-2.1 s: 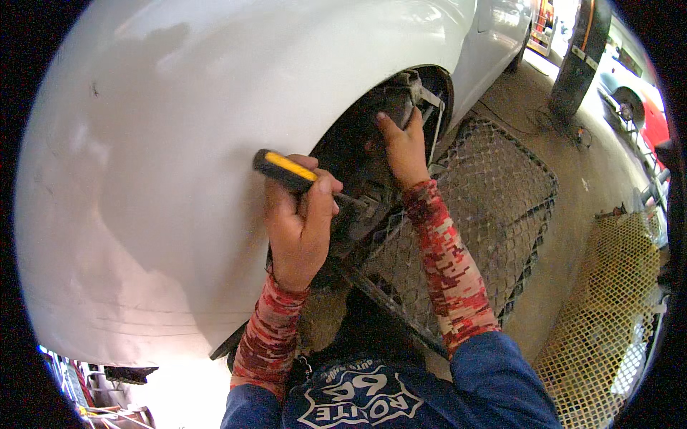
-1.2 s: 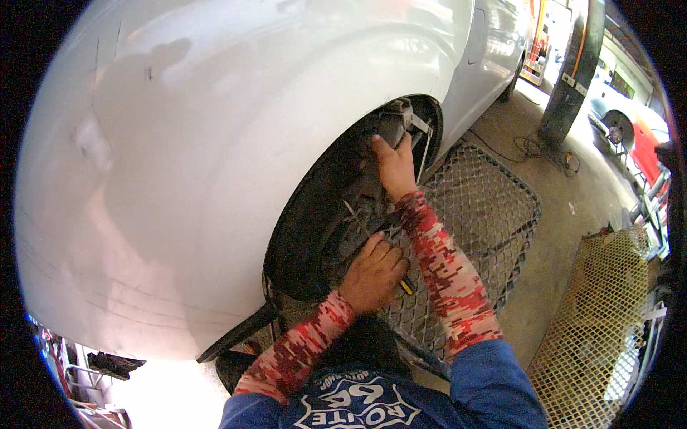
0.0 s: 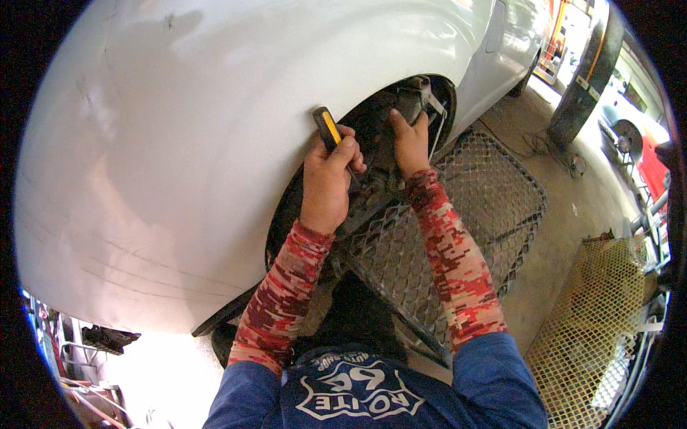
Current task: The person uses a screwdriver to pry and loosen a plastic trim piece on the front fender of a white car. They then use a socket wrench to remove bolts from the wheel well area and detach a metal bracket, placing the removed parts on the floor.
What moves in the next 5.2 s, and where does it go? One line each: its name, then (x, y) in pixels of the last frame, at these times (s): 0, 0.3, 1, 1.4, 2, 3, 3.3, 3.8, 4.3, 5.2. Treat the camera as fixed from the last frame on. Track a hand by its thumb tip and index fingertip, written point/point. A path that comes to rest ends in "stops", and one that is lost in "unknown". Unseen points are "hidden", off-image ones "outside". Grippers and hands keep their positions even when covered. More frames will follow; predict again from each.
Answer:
black and yellow screwdriver: (336, 143) (319, 140) (407, 237) (415, 311) (346, 147) (327, 145) (419, 233) (360, 250) (331, 147) (408, 291)
left hand: (350, 136)/(354, 133) (329, 129)/(333, 127) (415, 269)/(421, 247) (404, 312)/(409, 298) (376, 143)/(372, 158) (341, 122)/(341, 149) (411, 236)/(411, 225) (388, 241)/(377, 241) (354, 128)/(350, 151) (402, 290)/(407, 280)

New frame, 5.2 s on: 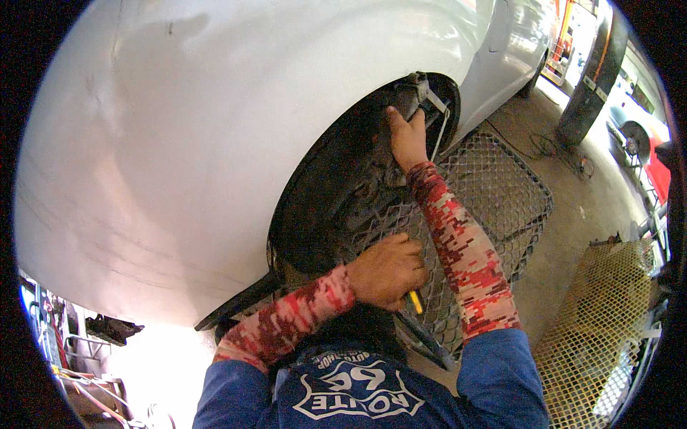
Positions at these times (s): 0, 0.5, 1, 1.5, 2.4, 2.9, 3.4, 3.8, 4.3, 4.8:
black and yellow screwdriver: (408, 287) (329, 142) (390, 231) (312, 149) (393, 224) (301, 155) (324, 141) (408, 197) (408, 249) (415, 275)
left hand: (402, 286)/(407, 276) (354, 125)/(351, 148) (395, 265)/(398, 251) (321, 117)/(316, 145) (392, 261)/(398, 246) (319, 125)/(319, 149) (341, 117)/(340, 142) (420, 198)/(408, 196) (412, 274)/(410, 268) (416, 284)/(421, 262)

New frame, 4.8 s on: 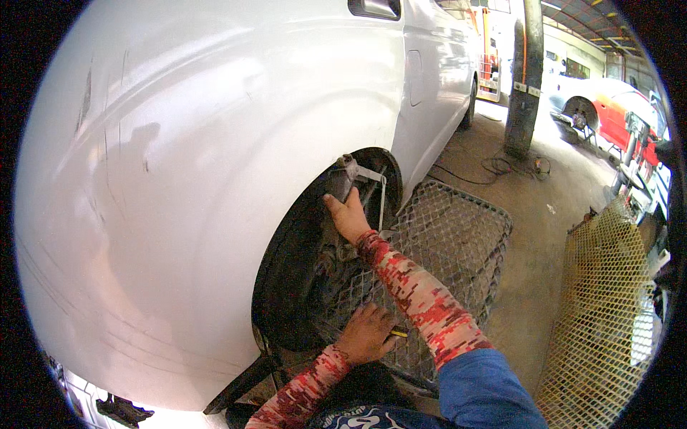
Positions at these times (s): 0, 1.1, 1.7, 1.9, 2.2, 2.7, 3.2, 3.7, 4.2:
black and yellow screwdriver: (391, 331) hidden (391, 329) (393, 328) (392, 333) (387, 331) (390, 326) (393, 322) (399, 311)
left hand: (395, 339)/(393, 319) (390, 346)/(384, 330) (396, 337)/(391, 319) (396, 338)/(393, 321) (398, 340)/(396, 321) (393, 338)/(390, 323) (381, 337)/(377, 321) (395, 331)/(393, 305) (390, 317)/(392, 299)
right hand: (327, 194)/(341, 186) (319, 76)/(353, 69) (323, 104)/(350, 106) (325, 107)/(350, 107) (328, 105)/(351, 104) (325, 113)/(351, 109) (323, 152)/(345, 130) (342, 156)/(357, 143) (351, 146)/(367, 137)

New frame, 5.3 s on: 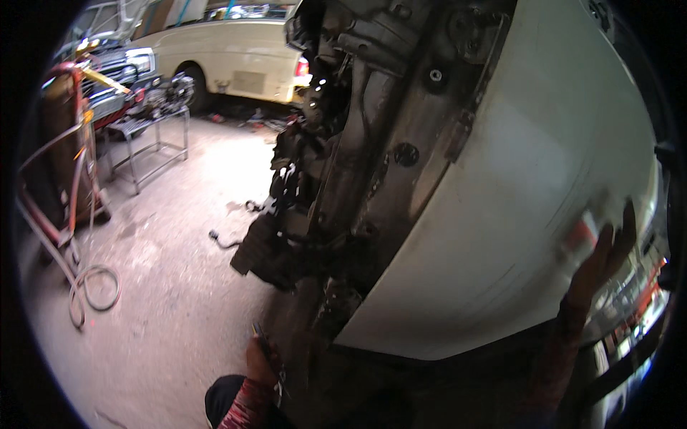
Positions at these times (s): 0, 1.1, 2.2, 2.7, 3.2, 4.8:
black and yellow screwdriver: (260, 341) hidden (236, 324) (236, 324) (236, 324) hidden
L-shaped metal socket wrench: (483, 82) (483, 82) hidden hidden (543, 95) (387, 237)
left hand: (255, 333)/(265, 337) (268, 358)/(272, 353) (240, 244)/(251, 236) (286, 226)/(287, 216) (285, 234)/(288, 218) (427, 83)/(422, 123)
right hand: (611, 227)/(629, 209) (548, 51)/(555, 45) unknown

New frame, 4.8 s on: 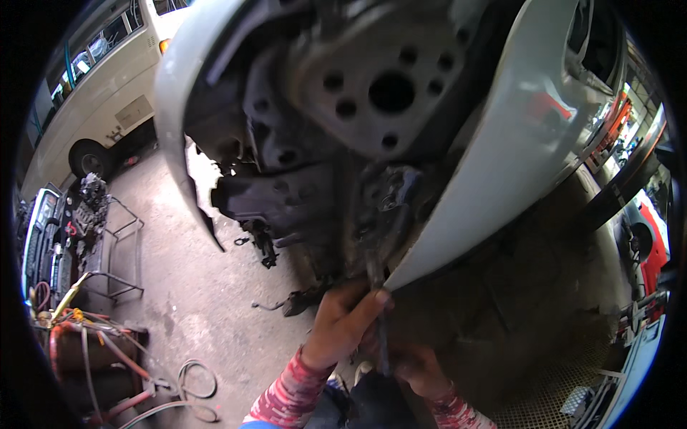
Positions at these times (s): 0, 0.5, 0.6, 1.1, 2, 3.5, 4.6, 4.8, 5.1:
L-shaped metal socket wrench: (380, 311) (437, 268) (435, 265) (434, 274) (455, 287) (421, 265) (442, 275) (438, 285) (443, 280)
left hand: (376, 291)/(382, 308) (433, 208)/(430, 243) (428, 209)/(424, 242) (432, 218)/(419, 251) (440, 223)/(439, 248) (432, 236)/(435, 251) (434, 225)/(439, 238) (428, 230)/(436, 239) (425, 225)/(442, 237)
right hand: (390, 366)/(384, 347) (487, 302)/(441, 320) (493, 293)/(447, 316) (476, 312)/(436, 330) (499, 323)/(503, 277) (451, 319)/(459, 310) (474, 333)/(469, 310) (489, 325)/(487, 314) (496, 310)/(451, 322)

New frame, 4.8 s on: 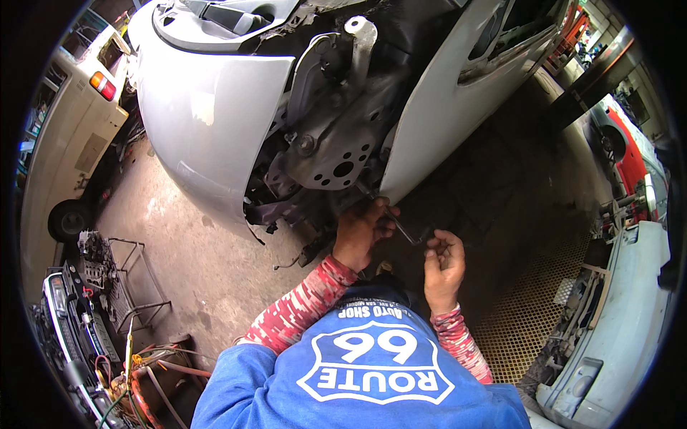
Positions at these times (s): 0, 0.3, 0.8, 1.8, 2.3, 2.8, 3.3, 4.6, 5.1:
L-shaped metal socket wrench: (399, 225) (401, 221) (400, 212) (401, 264) (395, 250) (398, 240) (383, 250) (393, 227) (390, 223)
small metal bolt: hidden hidden hidden hidden hidden (435, 259) (451, 253) hidden hidden
left hand: (381, 200)/(389, 201) (379, 199)/(392, 200) (355, 184)/(359, 184) (346, 202)/(349, 199) (395, 256)/(394, 248) (371, 226)/(389, 240) (373, 211)/(379, 224) (370, 196)/(381, 204) (371, 196)/(384, 207)
right hand: (434, 247)/(431, 241) (434, 238)/(412, 247) (417, 246)/(419, 240) (439, 270)/(436, 267) (405, 247)/(399, 249) (446, 256)/(437, 255) (460, 254)/(458, 249) (411, 235)/(396, 242) (407, 236)/(403, 228)

